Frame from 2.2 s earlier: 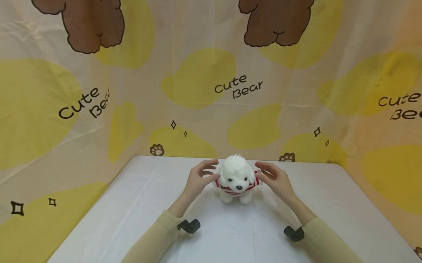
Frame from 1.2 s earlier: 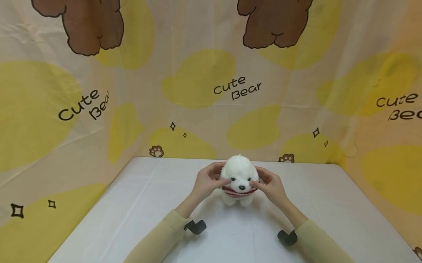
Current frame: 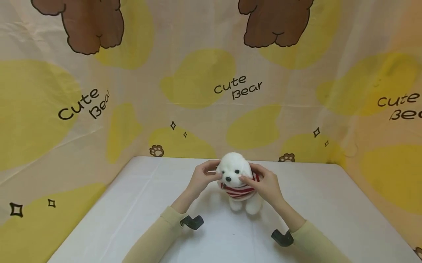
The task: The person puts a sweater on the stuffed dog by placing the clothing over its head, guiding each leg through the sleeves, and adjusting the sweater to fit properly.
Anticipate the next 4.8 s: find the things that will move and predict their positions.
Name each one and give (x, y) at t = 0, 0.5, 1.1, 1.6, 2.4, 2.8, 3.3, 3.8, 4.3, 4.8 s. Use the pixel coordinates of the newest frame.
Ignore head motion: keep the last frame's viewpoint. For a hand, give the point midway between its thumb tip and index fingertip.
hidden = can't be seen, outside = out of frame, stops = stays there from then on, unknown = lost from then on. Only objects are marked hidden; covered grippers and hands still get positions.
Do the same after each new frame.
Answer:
left hand: (220, 169) (218, 166) (214, 165) (216, 172) (215, 181) (214, 181) (215, 175) (227, 180) (226, 181) (241, 201)
right hand: (241, 172) (237, 174) (240, 178) (241, 181) (241, 183) (240, 181) (244, 183) (247, 185) (254, 195) (254, 189)

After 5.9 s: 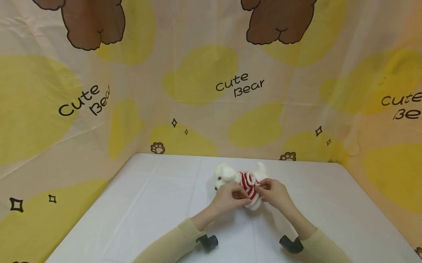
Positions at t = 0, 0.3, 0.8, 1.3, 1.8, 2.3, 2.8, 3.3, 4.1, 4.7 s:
white stuffed dog: (241, 182) (243, 184) (244, 184) (245, 183) (244, 181) (242, 180) (241, 172) (244, 177) (245, 181) (243, 182)
red and white striped sweater: (249, 186) (246, 187) (247, 188) (248, 187) (249, 184) (251, 184) (247, 172) (249, 178) (249, 186) (248, 187)
left hand: (246, 200) (234, 182) (233, 184) (233, 182) (245, 196) (246, 206) (246, 204) (242, 182) stops
right hand: (255, 189) (256, 192) (257, 197) (260, 198) (258, 192) (259, 190) (257, 176) (250, 164) (252, 178) (250, 182)

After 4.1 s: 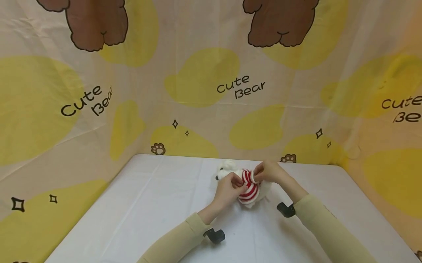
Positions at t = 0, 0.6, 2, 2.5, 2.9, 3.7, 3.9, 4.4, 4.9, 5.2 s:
left hand: (242, 186) (241, 187) (241, 190) (243, 192) (241, 198) (231, 199) (229, 197) (235, 184) stops

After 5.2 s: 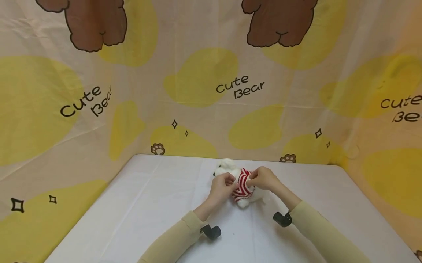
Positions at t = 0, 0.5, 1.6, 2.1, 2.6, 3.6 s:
right hand: (247, 185) (248, 183) (249, 183) (249, 182) (249, 180) (247, 170)

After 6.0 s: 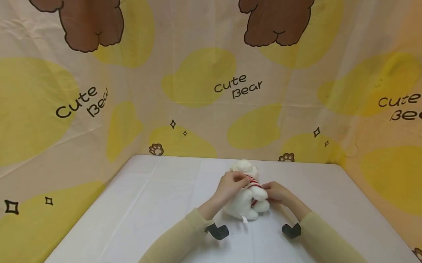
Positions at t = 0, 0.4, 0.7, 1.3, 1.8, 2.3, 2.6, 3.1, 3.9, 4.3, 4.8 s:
red and white striped sweater: (253, 182) (252, 181) (247, 180) (243, 181) (242, 182) stops
left hand: (248, 180) (245, 180) (240, 176) (229, 174) (231, 180) (228, 176) (226, 173) (224, 175) (230, 177) stops
right hand: (258, 194) (257, 178) (251, 180) (253, 188) (252, 186) (258, 193) (257, 192) (248, 185) stops

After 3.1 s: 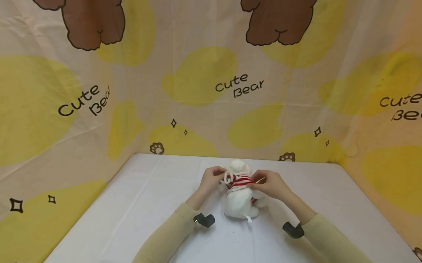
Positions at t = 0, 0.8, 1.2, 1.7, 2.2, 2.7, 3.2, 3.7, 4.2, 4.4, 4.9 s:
left hand: (225, 174) (231, 176) (232, 174) (231, 176) (232, 180) (235, 181) (235, 180) (235, 182) (238, 184) stops

